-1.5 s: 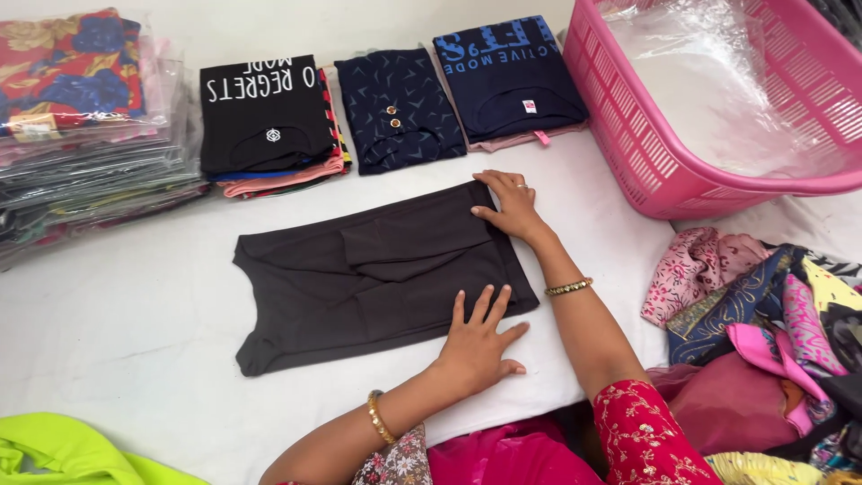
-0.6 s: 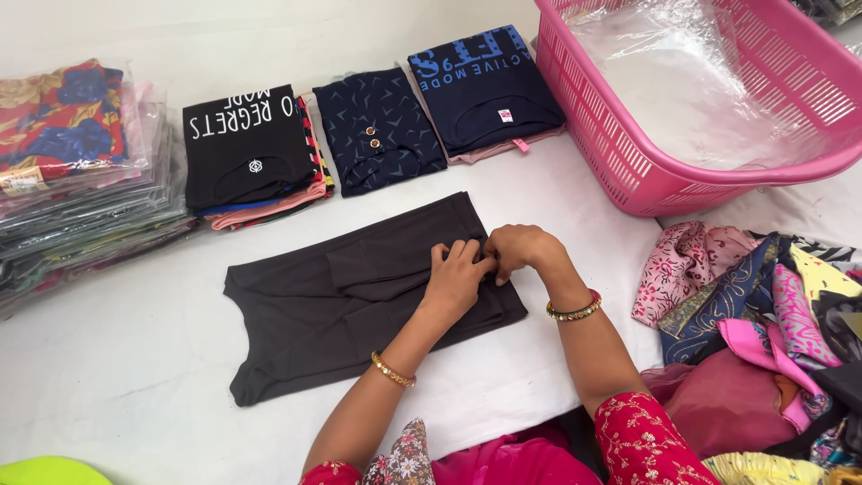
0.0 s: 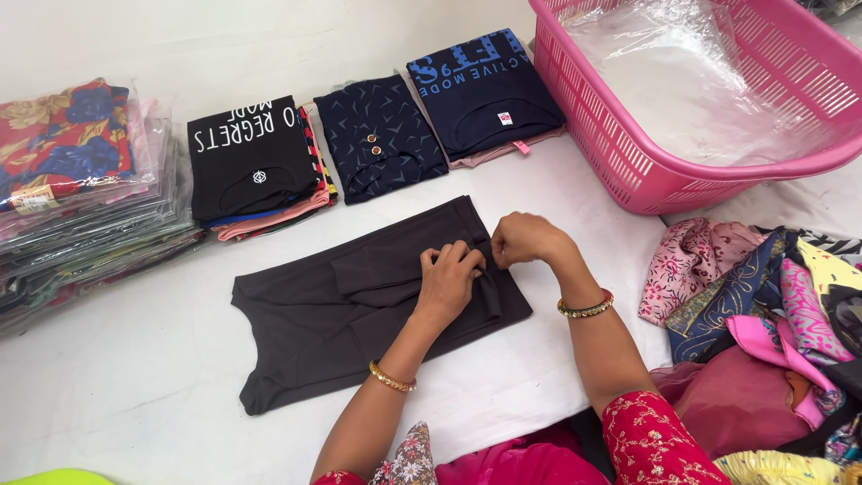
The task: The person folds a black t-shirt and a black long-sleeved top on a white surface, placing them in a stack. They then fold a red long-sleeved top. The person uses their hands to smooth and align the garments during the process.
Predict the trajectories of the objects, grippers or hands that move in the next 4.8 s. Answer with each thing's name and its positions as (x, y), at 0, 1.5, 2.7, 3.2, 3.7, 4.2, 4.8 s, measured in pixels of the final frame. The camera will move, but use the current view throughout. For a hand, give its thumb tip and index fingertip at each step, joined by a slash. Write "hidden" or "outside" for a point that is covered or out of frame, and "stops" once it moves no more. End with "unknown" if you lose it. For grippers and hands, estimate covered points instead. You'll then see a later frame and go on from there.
black top with white neck label: (377, 304) (376, 303) (298, 331) (275, 340) (283, 338) (326, 353) (372, 326)
left hand: (477, 269)/(481, 267) (506, 305)/(520, 294) (300, 348)/(300, 338) (227, 393)/(197, 380) (251, 390)/(222, 380) (244, 383)/(228, 377) (327, 406)/(337, 388)
right hand: (508, 269)/(505, 266) (463, 208)/(472, 196) (300, 236)/(275, 220) (212, 271)/(198, 249) (246, 276)/(215, 256) (400, 262)/(379, 241) (479, 336)/(456, 328)

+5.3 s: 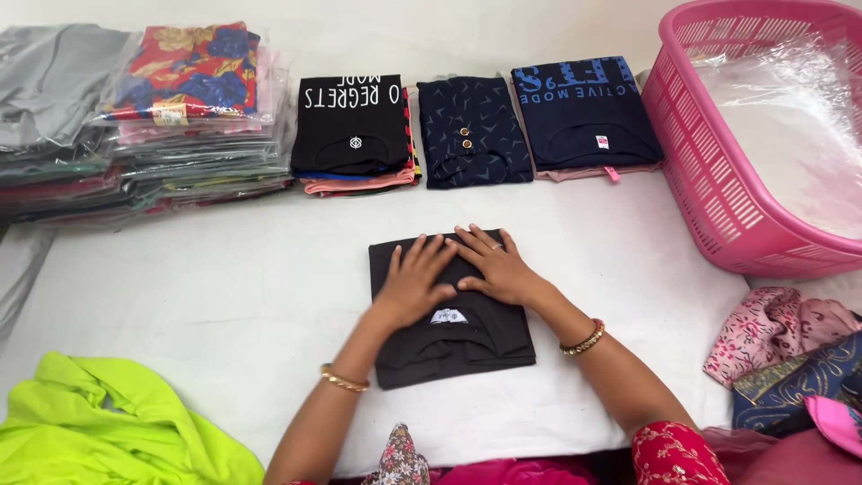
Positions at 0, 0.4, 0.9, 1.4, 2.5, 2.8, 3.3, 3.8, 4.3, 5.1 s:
black top with white neck label: (451, 307) (450, 300) (450, 300) (450, 300) (450, 300) (450, 300) (454, 311) (449, 305) (448, 305) (529, 243)
left hand: (449, 287)/(450, 249) (466, 306)/(459, 255) (469, 304)/(462, 254) (403, 371)/(425, 325) (409, 358)/(437, 331) (432, 391)/(442, 346) (398, 273)/(370, 249) (396, 307)/(367, 262) (412, 343)/(398, 296) (486, 255)/(472, 203)
right hand: (460, 284)/(453, 240) (468, 276)/(465, 230) (470, 274)/(466, 230) (519, 346)/(490, 305) (520, 348)/(508, 332) (512, 367)/(510, 339) (495, 264)/(504, 236) (500, 289)/(501, 235) (496, 334)/(493, 283) (580, 245)/(565, 194)

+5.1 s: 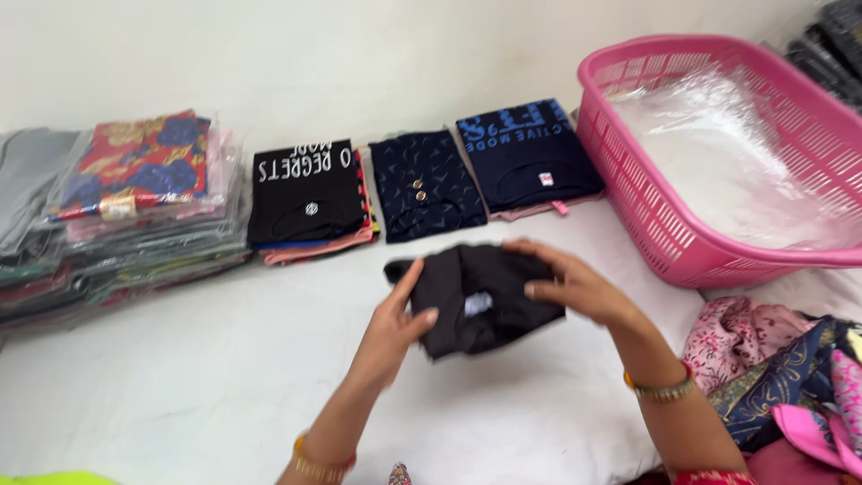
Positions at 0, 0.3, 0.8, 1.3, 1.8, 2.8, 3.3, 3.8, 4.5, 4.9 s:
black top with white neck label: (478, 296) (521, 133) (523, 150) (513, 151) stops
red top: hidden hidden hidden hidden hidden hidden hidden hidden (364, 333) (395, 316)
left hand: (436, 316)/(418, 263) (493, 161)/(471, 113) (494, 178)/(481, 150) (524, 171)/(524, 148) (526, 209)/(523, 178) (319, 385)/(311, 353) unknown
right hand: (526, 293)/(504, 245) (576, 135)/(566, 91) (578, 149)/(575, 133) (536, 162)/(539, 139) (538, 184)/(552, 154) (426, 358)/(410, 324) (361, 421)/(334, 393) (355, 426)/(329, 397) (442, 334)/(431, 308) (448, 280)/(434, 267)

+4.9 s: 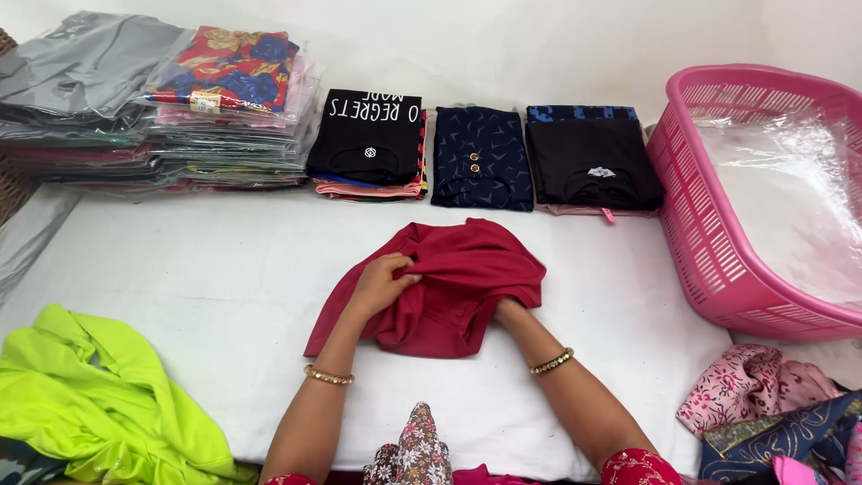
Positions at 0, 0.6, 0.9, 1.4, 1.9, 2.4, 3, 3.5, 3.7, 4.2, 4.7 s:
red top: (438, 287) (425, 273) (419, 271) (428, 274) (424, 276) (417, 276) (418, 269) (414, 232) (452, 206) (579, 221) (677, 264)
left hand: (418, 279)/(413, 270) (369, 241)/(364, 228) (404, 269)/(399, 254) (400, 262)/(396, 256) (394, 253)/(392, 250) (394, 253)/(388, 256) (389, 258)/(382, 247) (351, 148)/(345, 144) (339, 63)/(334, 53) (530, 176)/(513, 155) (629, 367)/(670, 369)
right hand: (497, 268)/(486, 253) (510, 281)/(508, 272) (497, 260)/(499, 225) (526, 249)/(534, 219) (496, 274)/(508, 272) (499, 278)/(512, 278) (521, 232)/(515, 230) (557, 192)/(557, 182) (645, 120)/(640, 112) outside outside

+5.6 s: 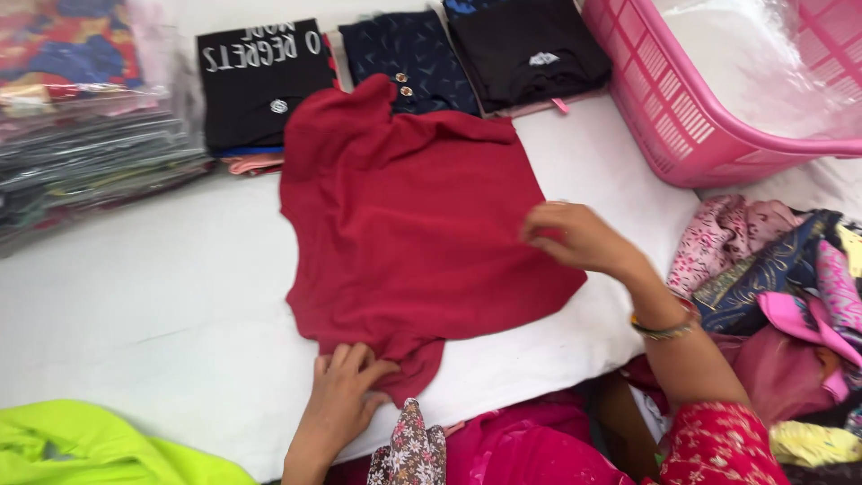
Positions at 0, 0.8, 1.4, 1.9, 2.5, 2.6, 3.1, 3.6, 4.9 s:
red top: (418, 229) (423, 199) (425, 203) (426, 206) (421, 203) (421, 200) (424, 222) (424, 222) (412, 209)
left hand: (386, 405)/(402, 367) (310, 223)/(302, 208) (327, 273)/(328, 224) (329, 274)/(318, 219) (302, 276)/(303, 244) (293, 291)/(293, 259) (322, 351)/(325, 313) (351, 276)/(340, 233) (299, 306)/(302, 282)
right hand: (534, 246)/(529, 240) (553, 198)/(547, 179) (540, 227)/(538, 198) (534, 237)/(529, 208) (556, 213)/(554, 200) (568, 219)/(569, 208) (573, 261)/(567, 253) (531, 253)/(527, 226) (575, 244)/(572, 208)

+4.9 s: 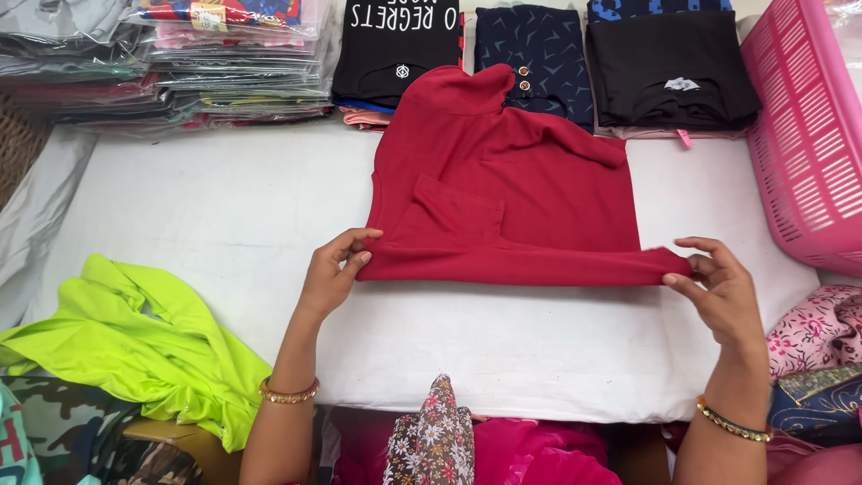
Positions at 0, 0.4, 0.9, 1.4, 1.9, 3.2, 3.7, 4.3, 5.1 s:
red top: (501, 195) (509, 213) (509, 212) (509, 213) (495, 213) (511, 216) (500, 191) (505, 196) (511, 238)
left hand: (370, 256)/(379, 235) (384, 294)/(390, 257) (387, 295)/(386, 256) (391, 288)/(386, 254) (424, 267)/(434, 241) (433, 305)/(437, 254) (432, 96)/(425, 77) (427, 72)/(424, 69) (396, 221)/(392, 214)
right hand: (662, 281)/(672, 242) (661, 310)/(665, 279) (469, 229)/(468, 188) (488, 227)/(496, 193) (502, 205)/(510, 173) (634, 267)/(648, 221) (585, 136)/(593, 117) (604, 126)/(601, 118) (635, 198)/(627, 194)

